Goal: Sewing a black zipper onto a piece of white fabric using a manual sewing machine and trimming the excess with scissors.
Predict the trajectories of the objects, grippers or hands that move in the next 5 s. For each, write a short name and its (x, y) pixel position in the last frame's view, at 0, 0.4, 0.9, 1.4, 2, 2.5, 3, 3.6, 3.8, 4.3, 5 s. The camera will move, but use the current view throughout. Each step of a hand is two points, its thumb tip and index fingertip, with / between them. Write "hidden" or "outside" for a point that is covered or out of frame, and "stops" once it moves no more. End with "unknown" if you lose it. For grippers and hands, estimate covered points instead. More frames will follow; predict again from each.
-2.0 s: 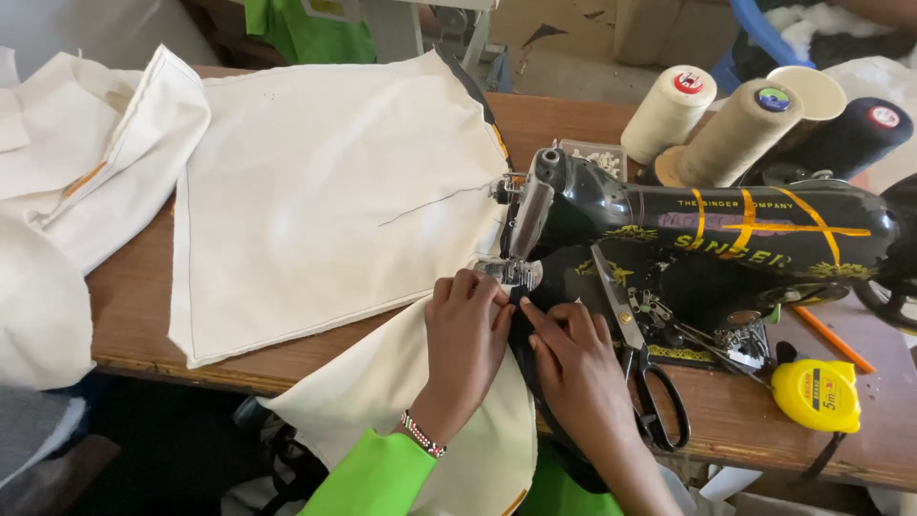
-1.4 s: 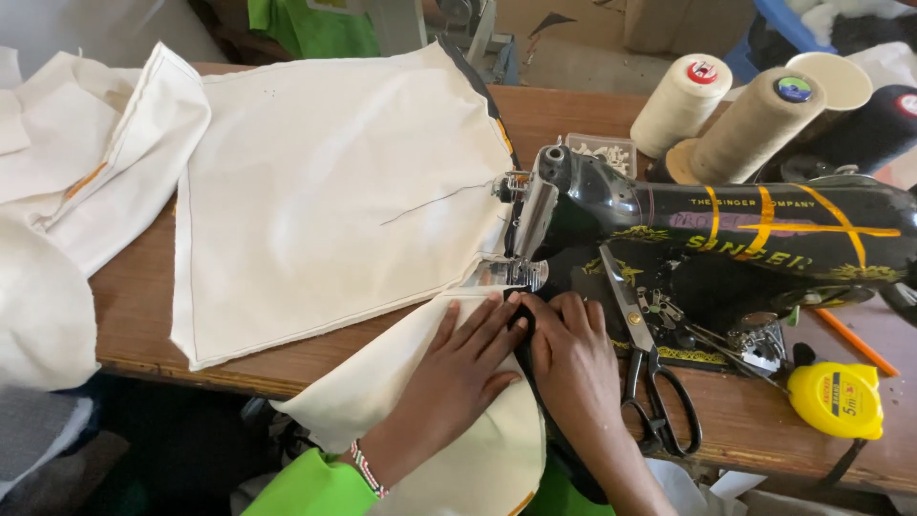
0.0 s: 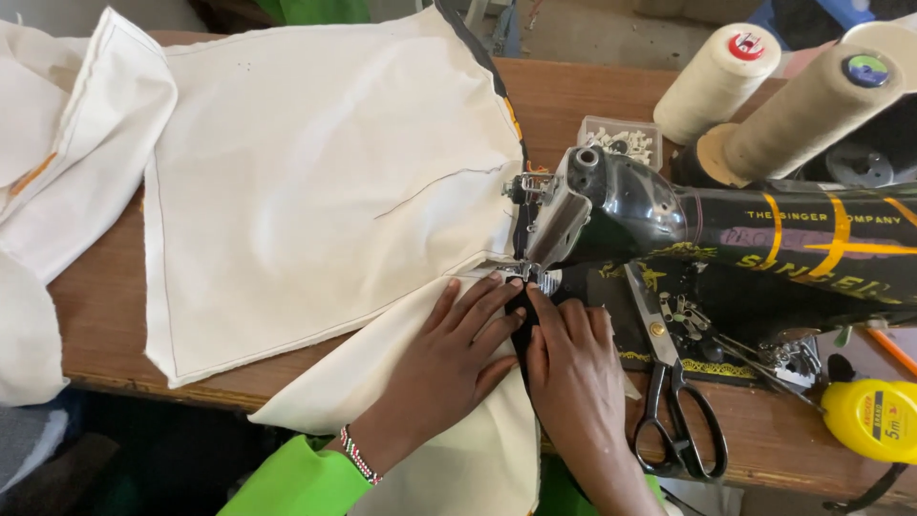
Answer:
white fabric panel: (415, 398) (415, 398) (420, 398) (424, 398) (431, 395) (428, 388) (434, 391) (434, 394) (432, 402) (438, 418) (428, 414)
black zipper: (523, 341) (536, 371) (525, 334) (525, 328) (561, 383) (549, 372) (548, 381) (551, 382) (541, 354) (578, 340) (533, 336)
left hand: (517, 356)/(521, 317) (523, 355)/(522, 316) (520, 350)/(527, 306) (520, 343)/(529, 302) (525, 330)/(530, 293) (518, 324)/(528, 293) (518, 331)/(530, 314) (523, 336)/(533, 310) (525, 343)/(531, 299) (519, 355)/(559, 347) (511, 384)/(522, 353)
right hand: (538, 331)/(534, 287) (567, 306)/(552, 288) (544, 339)/(535, 293) (535, 332)/(537, 289) (842, 339)/(835, 341) (879, 343)/outside outside/(868, 348) (687, 383)/(663, 366) (528, 391)/(544, 344) (579, 357)/(574, 334) (538, 390)/(533, 349)

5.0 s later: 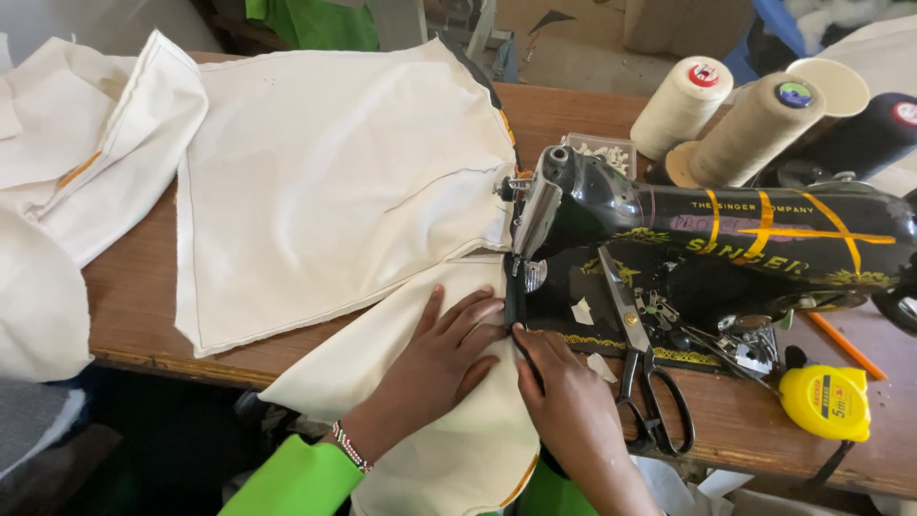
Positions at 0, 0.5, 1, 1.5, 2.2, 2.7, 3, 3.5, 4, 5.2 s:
white fabric panel: (423, 380) (420, 378) (418, 371) (416, 363) (415, 368) (417, 362) stops
black zipper: (517, 318) (518, 324) (519, 319) (519, 308) (517, 306) (516, 295) (513, 290) (523, 305) (541, 325) (525, 307)
left hand: (496, 355)/(507, 328) (492, 338)/(516, 310) (491, 331)/(521, 305) (495, 316)/(523, 292) (492, 307)/(521, 283) (493, 293)/(516, 286) (492, 285)/(516, 281) (482, 287)/(511, 276) (524, 345)/(543, 343) (496, 362)/(533, 318)
right hand: (521, 365)/(517, 330) (514, 396)/(518, 355) (519, 391)/(519, 340) (518, 380)/(523, 327) (525, 369)/(520, 315) (523, 357)/(519, 305) (521, 349)/(519, 298) (538, 348)/(530, 317) (550, 351)/(549, 324) (537, 366)/(532, 343)

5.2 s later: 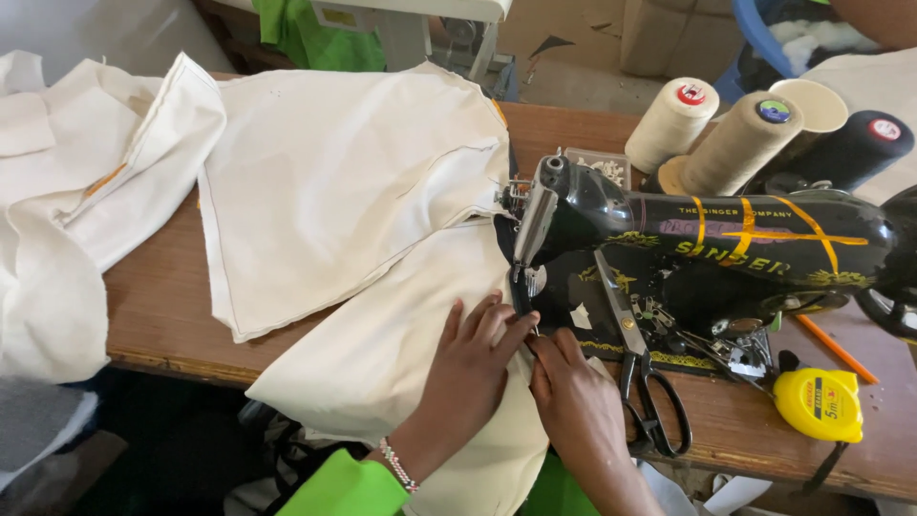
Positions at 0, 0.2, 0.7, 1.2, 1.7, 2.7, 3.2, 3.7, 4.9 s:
white fabric panel: (347, 186) (347, 186) (347, 186) (347, 186) (347, 186) (347, 186) (347, 186) (334, 167) (274, 206)
white fabric panel: (415, 358) (413, 358) (407, 343) (406, 338) (405, 340) (408, 343) (406, 346) (431, 327) (403, 377)
black zipper: (524, 308) (521, 311) (510, 306) (511, 297) (511, 292) (510, 293) (509, 289) (532, 330) (532, 330)
black-handled scissors: (638, 355) (638, 355) (638, 355) (638, 355) (638, 355) (638, 355) (638, 355) (638, 355) (459, 409)
left hand: (497, 361)/(531, 318) (497, 359)/(525, 313) (478, 347)/(513, 321) (478, 341)/(514, 313) (476, 330)/(513, 302) (480, 311)/(512, 286) (475, 296)/(498, 279) (464, 188)/(494, 174) (407, 284)/(401, 272)
right hand: (536, 365)/(531, 343) (529, 366)/(528, 343) (512, 372)/(509, 348) (518, 360)/(514, 334) (516, 349)/(513, 325) (515, 330)/(515, 304) (513, 326)/(513, 298) (578, 372)/(583, 337) (491, 494)/(471, 506)

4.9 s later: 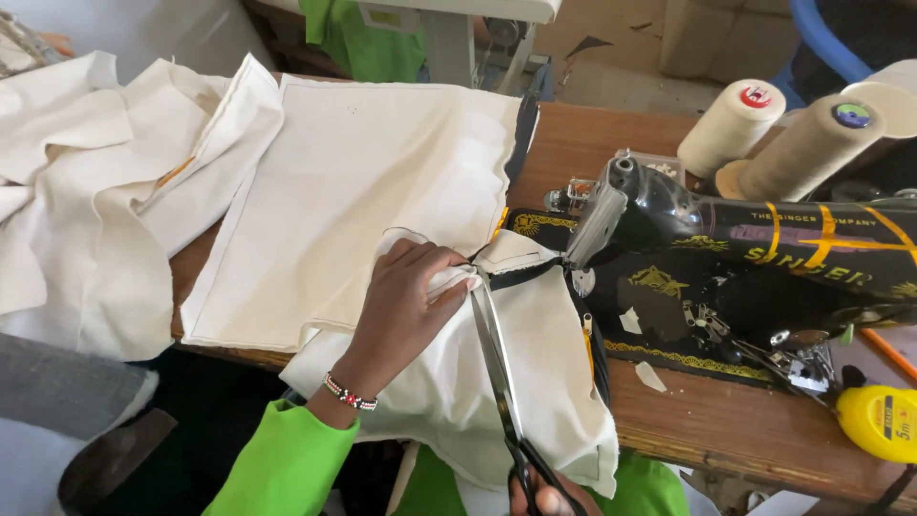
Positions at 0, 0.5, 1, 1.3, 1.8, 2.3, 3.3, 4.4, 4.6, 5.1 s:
white fabric panel: (358, 201) (362, 191) (356, 187) (248, 164) (48, 122) (98, 208) stops
white fabric panel: (480, 373) (472, 335) (472, 335) (472, 335) (472, 335) (472, 335) (401, 303) (415, 374) (411, 374) (410, 381)
black zipper: (593, 344) (593, 344) (593, 344) (593, 344) (593, 344) (593, 344) (575, 379) (603, 436) (593, 446) (558, 446)
black-handled scissors: (509, 409) (620, 402) (706, 397) (695, 358) stops
left hand: (470, 282)/(463, 270) (456, 286)/(450, 297) (368, 250)/(372, 234) (160, 101)/(150, 86) (75, 167)/(102, 152) (273, 252)/(261, 237) (395, 316)/(387, 263) (516, 506)/(498, 503) (520, 513)/(503, 499) outside/(519, 512)

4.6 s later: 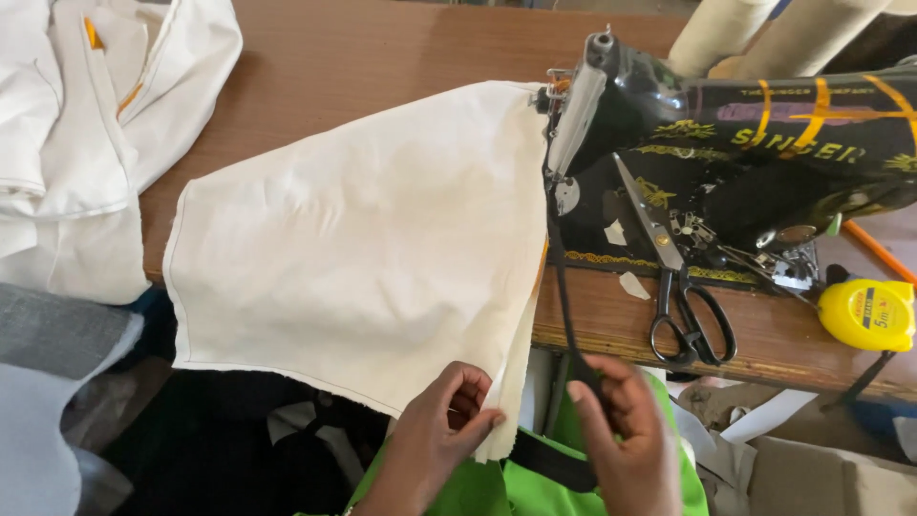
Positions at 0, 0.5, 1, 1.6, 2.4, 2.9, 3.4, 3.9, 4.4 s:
white fabric panel: (375, 265) (377, 265) (378, 271) (370, 311) (440, 316) (439, 261) (383, 251) (373, 254) (379, 228)
black zipper: (569, 337) (537, 341) (529, 375) (520, 422) (560, 383) (582, 363) (541, 321) (537, 316) (538, 286)
left hand: (502, 411)/(486, 401) (518, 424)/(503, 412) (511, 438)/(499, 445) (505, 472)/(494, 464) (540, 399)/(542, 377) (486, 249)/(475, 195) (533, 269)/(558, 228) (549, 265)/(555, 241) (519, 231)/(531, 192)
right hand: (575, 388)/(582, 366) (521, 413)/(531, 372) (504, 478)/(517, 467) outside/(500, 501) unknown

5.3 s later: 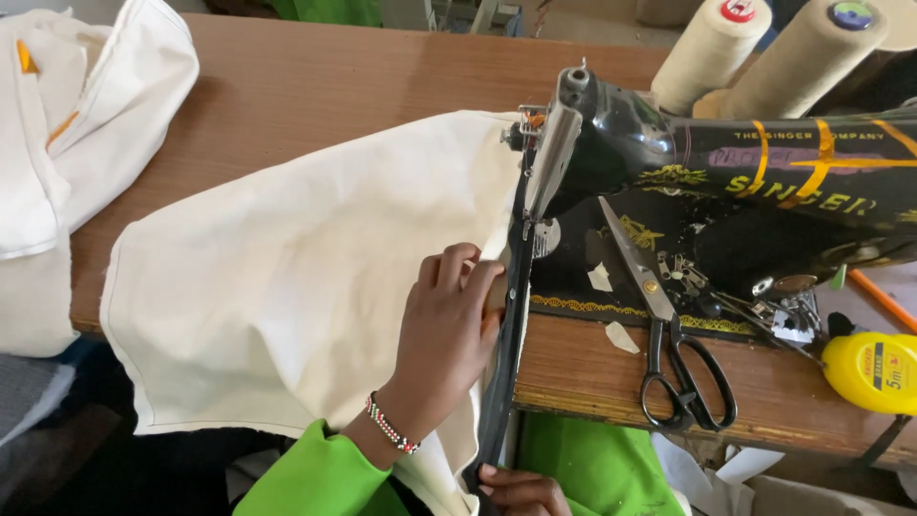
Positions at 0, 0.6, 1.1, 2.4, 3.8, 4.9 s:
white fabric panel: (330, 301) (323, 306) (325, 300) (322, 300) (311, 294) (321, 294)
black zipper: (504, 365) (506, 378) (506, 378) (500, 357) (503, 347) (507, 355)
left hand: (484, 309)/(497, 275) (502, 300)/(507, 292) (504, 297)/(514, 275) (516, 317)/(519, 270) (515, 294)/(518, 269) (518, 299)/(522, 279)
right hand: (503, 504)/(488, 502) (485, 489)/(482, 502) (489, 497)/(481, 505) (505, 476)/(492, 488) (491, 442)/(486, 459) (500, 475)/(495, 459)

